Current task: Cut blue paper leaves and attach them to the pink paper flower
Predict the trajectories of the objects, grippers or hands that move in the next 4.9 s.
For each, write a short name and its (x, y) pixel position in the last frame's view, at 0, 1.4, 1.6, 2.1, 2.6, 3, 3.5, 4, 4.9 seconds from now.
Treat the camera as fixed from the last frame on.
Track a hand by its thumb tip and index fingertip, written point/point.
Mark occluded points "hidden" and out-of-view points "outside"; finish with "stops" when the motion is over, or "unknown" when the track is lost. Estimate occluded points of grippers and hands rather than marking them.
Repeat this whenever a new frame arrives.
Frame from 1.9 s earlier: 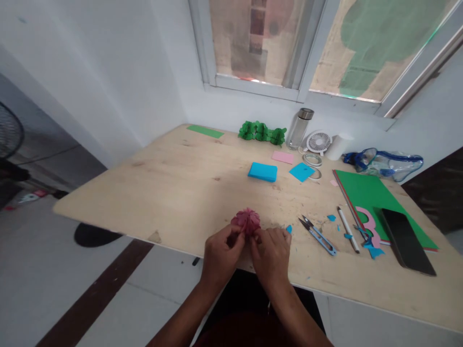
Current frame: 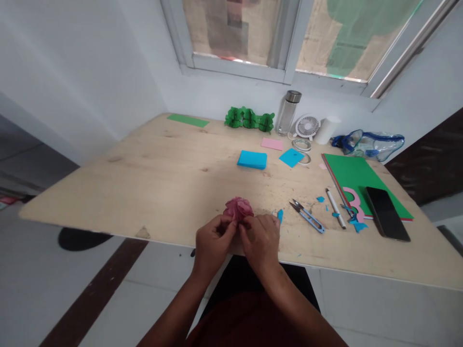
left hand: (235, 221)/(238, 225) (238, 220)/(238, 221) (238, 219)/(238, 221) (241, 219)/(241, 221) (241, 221)/(242, 224) (229, 220)/(231, 219) (225, 216)/(226, 213) (231, 225)/(228, 220) (232, 220)/(227, 214)
right hand: (243, 224)/(242, 225) (246, 226)/(246, 224) (245, 227)/(245, 222) (249, 221)/(248, 214) (250, 222)/(246, 206) (256, 224)/(251, 220) (248, 220)/(243, 217) (244, 222)/(241, 223) (242, 222)/(238, 224)

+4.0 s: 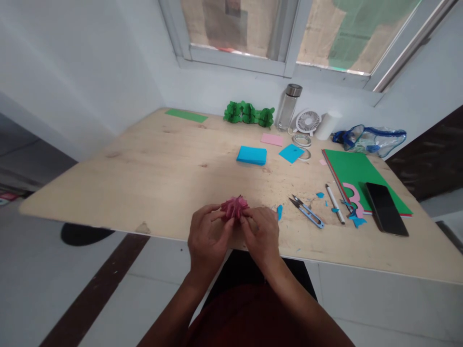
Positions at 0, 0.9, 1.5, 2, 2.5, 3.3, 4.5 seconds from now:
left hand: (231, 220)/(228, 215) (231, 215)/(227, 210) stops
right hand: (244, 217)/(240, 219) (241, 217)/(237, 219) (241, 215)/(237, 221) (242, 214)/(238, 220) (240, 215)/(236, 221) (240, 211)/(236, 209) (239, 209)/(236, 211)

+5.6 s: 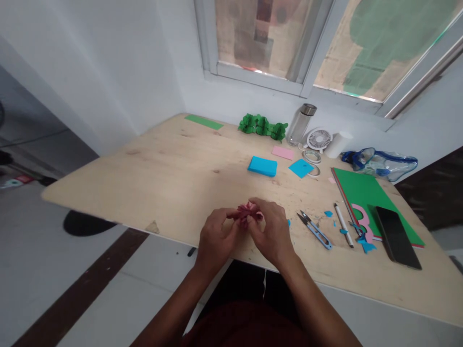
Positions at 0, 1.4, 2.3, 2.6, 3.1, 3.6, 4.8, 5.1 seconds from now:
pink paper flower: (247, 214) (245, 224) (244, 223) (245, 223) (246, 225) (246, 226) (246, 225) (242, 223)
left hand: (238, 221)/(239, 217) (237, 234)/(237, 215) (237, 229)/(242, 226) (241, 224)/(241, 216) (241, 222)/(246, 216) (242, 223)/(248, 217) (241, 222)/(245, 216) (242, 221)/(244, 218)
right hand: (251, 218)/(246, 208) (253, 223)/(246, 216) (251, 218)/(251, 229) (251, 219)/(250, 226) (249, 219)/(250, 228) (249, 219)/(249, 228) (248, 223)/(247, 224) (248, 223)/(245, 226)

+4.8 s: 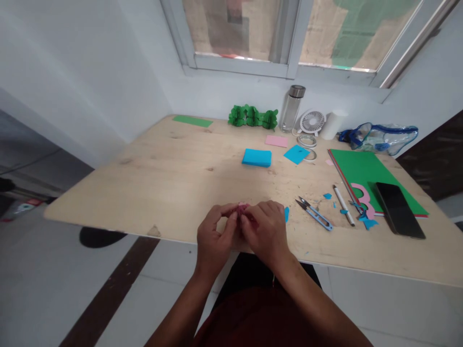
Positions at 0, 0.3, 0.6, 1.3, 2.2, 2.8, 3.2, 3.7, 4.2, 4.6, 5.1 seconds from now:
left hand: (236, 215)/(240, 208) (236, 214)/(238, 211) (234, 213)/(236, 213) (234, 216)/(237, 210) (234, 214)/(236, 213) (237, 214)/(236, 215) (235, 213)/(239, 213) (239, 209)/(233, 219) stops
right hand: (243, 215)/(243, 216) (243, 215)/(241, 219) (240, 216)/(241, 225) (240, 216)/(240, 222) (238, 218)/(239, 220) (241, 215)/(243, 224) stops

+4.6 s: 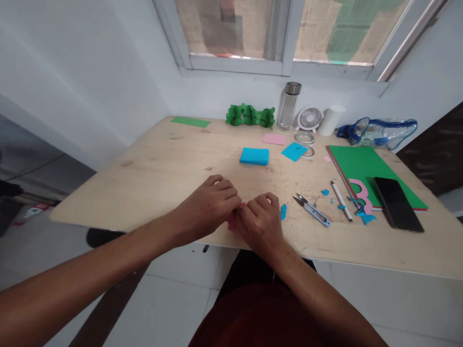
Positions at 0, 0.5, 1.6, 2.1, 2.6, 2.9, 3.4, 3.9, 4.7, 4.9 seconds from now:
pink paper flower: (235, 216) (236, 216) (235, 213) (231, 210) (237, 217) (239, 219) (242, 221) (245, 221) (249, 231) (246, 231)
left hand: (235, 207)/(230, 216) (235, 207)/(231, 217) (228, 200)/(225, 209) (227, 203)/(225, 211) (232, 213)/(234, 202) (235, 216)/(236, 203) (237, 218)/(241, 208) (240, 215)/(242, 208) (242, 213)/(248, 215) (243, 214)/(247, 216)
right hand: (233, 212)/(239, 217) (234, 211)/(241, 219) (237, 210)/(240, 218) (231, 209)/(233, 210) (244, 208)/(242, 209) (244, 211)/(242, 208) (247, 211)/(243, 213) (252, 214)/(247, 211) (251, 216)/(246, 218) (251, 217)/(245, 219)

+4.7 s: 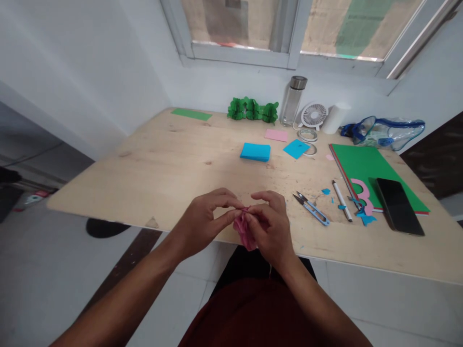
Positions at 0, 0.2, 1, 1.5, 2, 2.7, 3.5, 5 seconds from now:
pink paper flower: (247, 228) (244, 228) (252, 215) (254, 216) (247, 215) (251, 217) (248, 212) (251, 216)
left hand: (240, 210)/(246, 212) (241, 211)/(245, 213) (247, 222)/(244, 202) (247, 231)/(242, 206) (236, 226)/(229, 207) (242, 234)/(240, 220) (235, 228)/(233, 213) (240, 225)/(244, 225)
right hand: (250, 213)/(244, 215) (249, 214)/(243, 216) (260, 216)/(257, 205) (267, 226)/(265, 214) (260, 231)/(257, 213) (252, 228)/(254, 213) (261, 216)/(260, 206) (266, 226)/(262, 216)

